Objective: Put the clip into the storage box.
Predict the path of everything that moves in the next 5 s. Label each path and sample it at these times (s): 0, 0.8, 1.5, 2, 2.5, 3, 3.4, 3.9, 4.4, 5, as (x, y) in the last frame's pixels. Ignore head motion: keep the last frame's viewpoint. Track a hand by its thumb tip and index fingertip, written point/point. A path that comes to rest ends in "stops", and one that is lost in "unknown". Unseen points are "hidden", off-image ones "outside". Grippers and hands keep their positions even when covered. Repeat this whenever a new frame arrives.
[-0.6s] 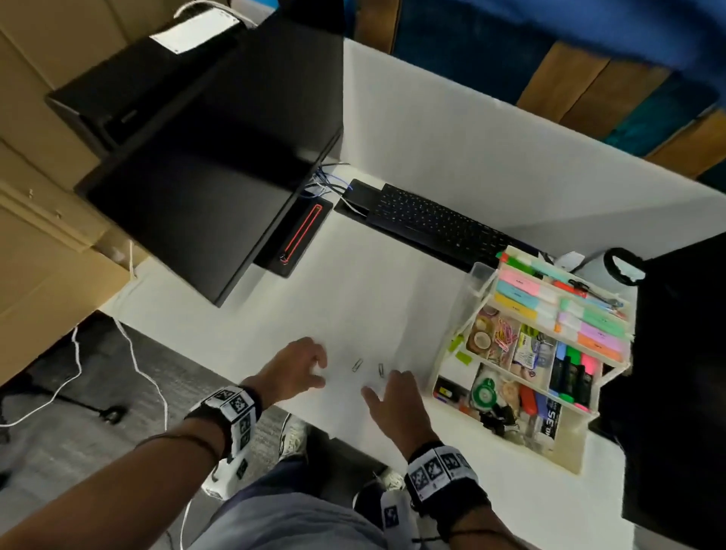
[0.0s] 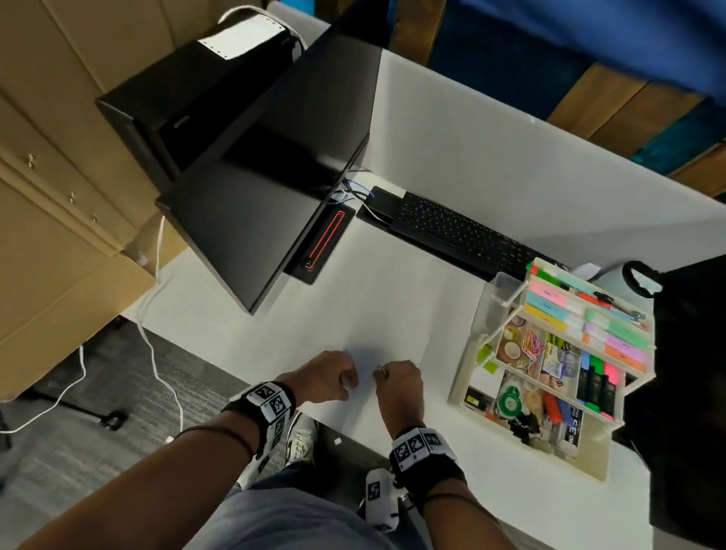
tiered plastic storage box with clear lid: (554, 365) (554, 365) (554, 365) (554, 365) (560, 363) (554, 363) (556, 363) (550, 362) (544, 367) (562, 383)
green pen with orange tip: (554, 280) (554, 280) (554, 280) (554, 280) (554, 280) (573, 271) (590, 285) (578, 290) stops
left hand: (340, 396)/(351, 387) (350, 388)/(353, 378) (423, 332)/(420, 334) (502, 250)/(494, 287) (543, 250)/(529, 285) (546, 251)/(534, 250) (558, 269)/(555, 267) (508, 256)/(510, 287) (525, 264)/(508, 289) (544, 285)/(549, 271)
right hand: (377, 374)/(380, 386) (518, 349)/(512, 353) (593, 390)/(589, 385) (664, 372)/(648, 376) (655, 375)/(654, 367) (655, 375)/(655, 368) (654, 376)/(655, 368) (657, 371)/(653, 367) (647, 377)/(641, 368) (634, 443)/(638, 442)

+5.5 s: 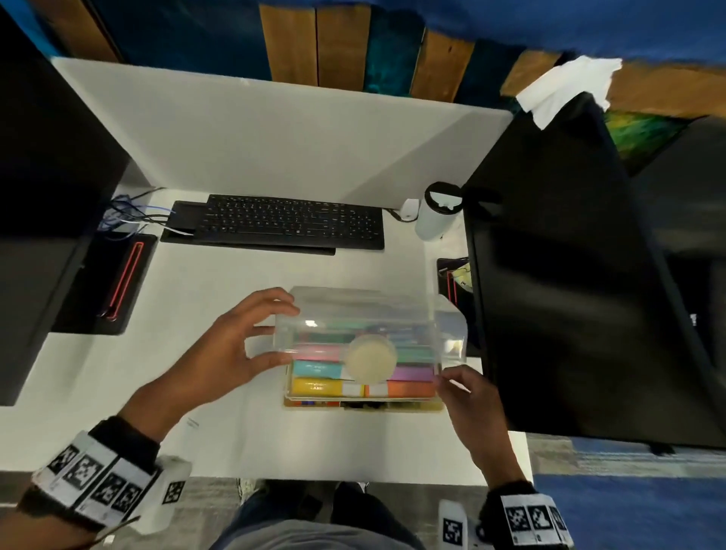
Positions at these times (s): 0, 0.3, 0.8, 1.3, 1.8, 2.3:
tiered plastic storage box with clear lid: (365, 352) (352, 336) (321, 264) stops
left hand: (290, 362)/(300, 317) (278, 358)/(283, 318) (255, 279)/(261, 237) (258, 299)/(263, 260) (344, 305)/(296, 307) (307, 303)/(331, 319)
right hand: (436, 380)/(437, 382) (418, 365)/(421, 364) (383, 286)/(387, 288) (404, 284)/(394, 284) (392, 265)/(389, 295) (393, 265)/(389, 296)

